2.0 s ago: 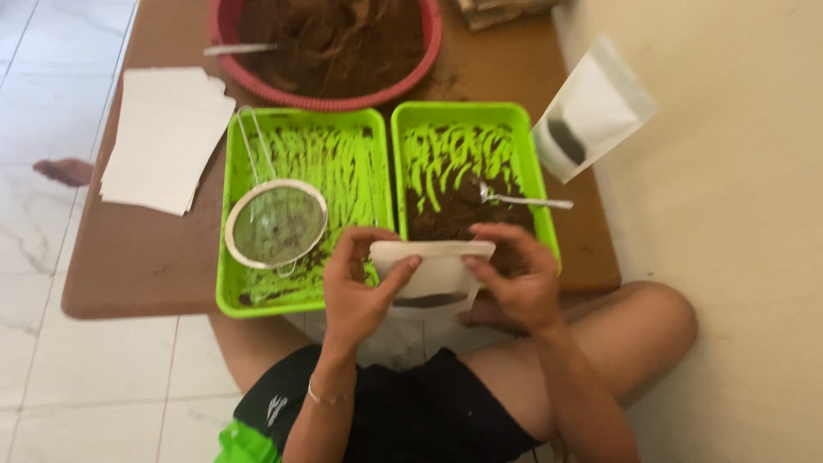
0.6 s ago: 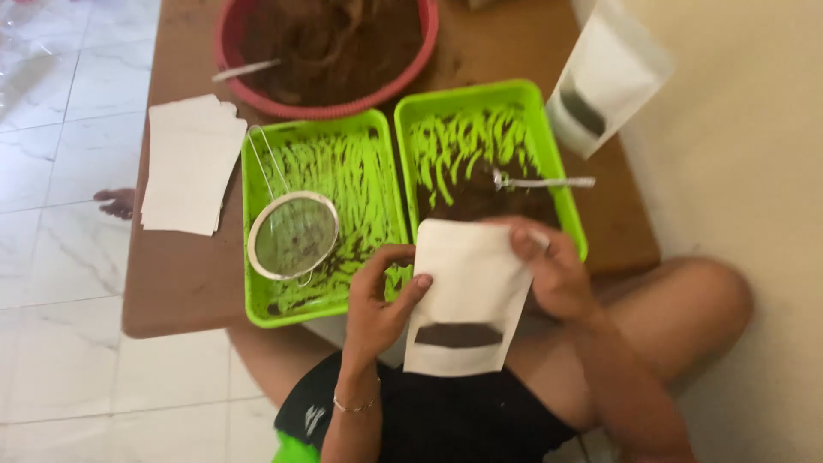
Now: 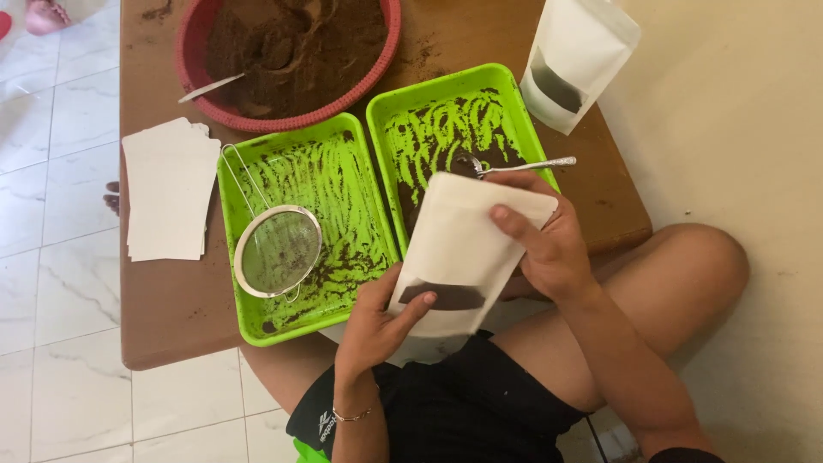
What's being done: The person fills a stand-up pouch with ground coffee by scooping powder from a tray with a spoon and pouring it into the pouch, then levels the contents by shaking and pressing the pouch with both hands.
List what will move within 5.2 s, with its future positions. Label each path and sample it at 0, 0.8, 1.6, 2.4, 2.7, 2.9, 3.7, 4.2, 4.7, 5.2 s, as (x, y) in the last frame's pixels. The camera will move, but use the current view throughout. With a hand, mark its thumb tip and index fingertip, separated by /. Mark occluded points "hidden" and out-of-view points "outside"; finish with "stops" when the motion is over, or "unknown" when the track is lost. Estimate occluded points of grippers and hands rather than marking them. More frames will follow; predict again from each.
white stand-up pouch with window: (465, 255) (416, 324) (397, 311) (408, 297) (413, 298) (404, 298) (395, 300) (390, 303) stops
left hand: (430, 299)/(432, 281) (392, 323)/(382, 316) (358, 278)/(353, 283) (370, 271)/(365, 276) (373, 289)/(371, 289) (360, 295)/(357, 293) (336, 285)/(348, 283) (368, 292)/(360, 294) (350, 305)/(351, 306) (360, 303)/(358, 299)
right hand: (493, 211)/(490, 180) (439, 334)/(444, 320) (438, 318)/(435, 289) (444, 297)/(436, 279) (438, 298)/(426, 286) (440, 295)/(423, 270) (420, 278)/(420, 231) (393, 286)/(410, 235) (416, 285)/(417, 259) (410, 276)/(412, 259)

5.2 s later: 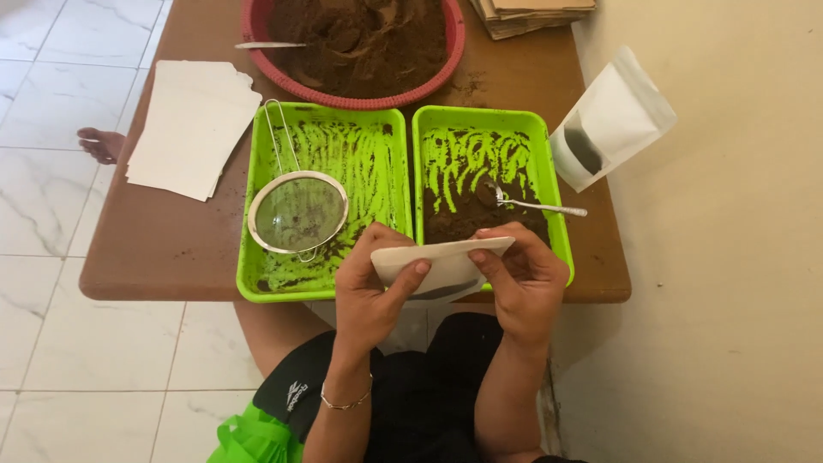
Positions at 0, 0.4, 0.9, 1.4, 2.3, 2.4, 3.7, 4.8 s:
left hand: (425, 260)/(424, 255) (425, 256)/(417, 255) (429, 253)/(425, 253) (435, 254)/(428, 253) (436, 257)/(430, 253) (441, 258)/(429, 259) (420, 260)/(412, 251) (447, 263)/(439, 265)
right hand: (472, 251)/(481, 235) (473, 251)/(483, 230) (473, 248)/(482, 237) (474, 248)/(486, 225) (479, 244)/(482, 233) (483, 244)/(488, 235) (458, 262)/(471, 232) (442, 272)/(459, 229)

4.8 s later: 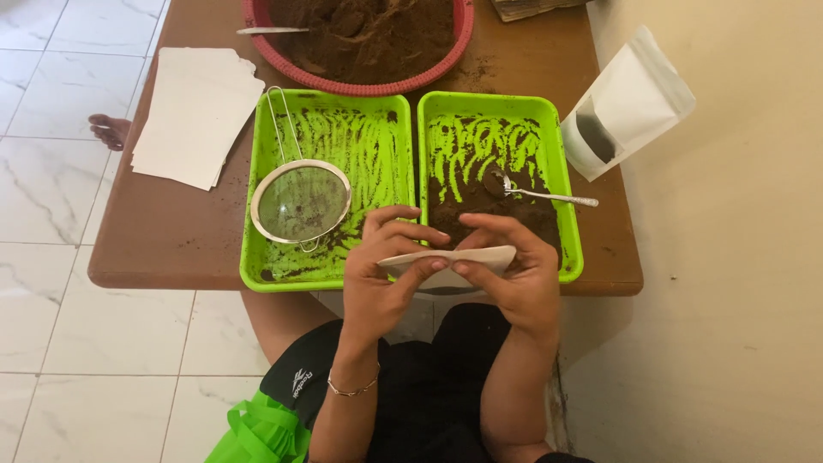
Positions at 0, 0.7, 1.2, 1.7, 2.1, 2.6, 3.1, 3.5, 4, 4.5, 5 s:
white stand-up pouch with window: (446, 269) (448, 270) (436, 276) (436, 284) (488, 207) (529, 190) (537, 195) (533, 200) (553, 196) (657, 215) (677, 215)
left hand: (451, 259)/(443, 261) (436, 258)/(434, 268) (400, 246)/(425, 261) (376, 238)/(422, 245) (445, 287)/(406, 182) (472, 302)/(440, 193) (442, 251)/(436, 236) (457, 247)/(460, 232) (471, 250)/(463, 227) (464, 257)/(465, 241) (489, 255)/(496, 250)
right hand: (446, 268)/(464, 223) (454, 258)/(469, 227) (481, 258)/(483, 249) (474, 364)/(399, 231) (490, 293)/(433, 189) (546, 228)/(499, 153) (595, 209)/(554, 152) (602, 223)/(562, 158) (582, 238)/(544, 160) (618, 276)/(625, 183) (654, 251)/(684, 175)

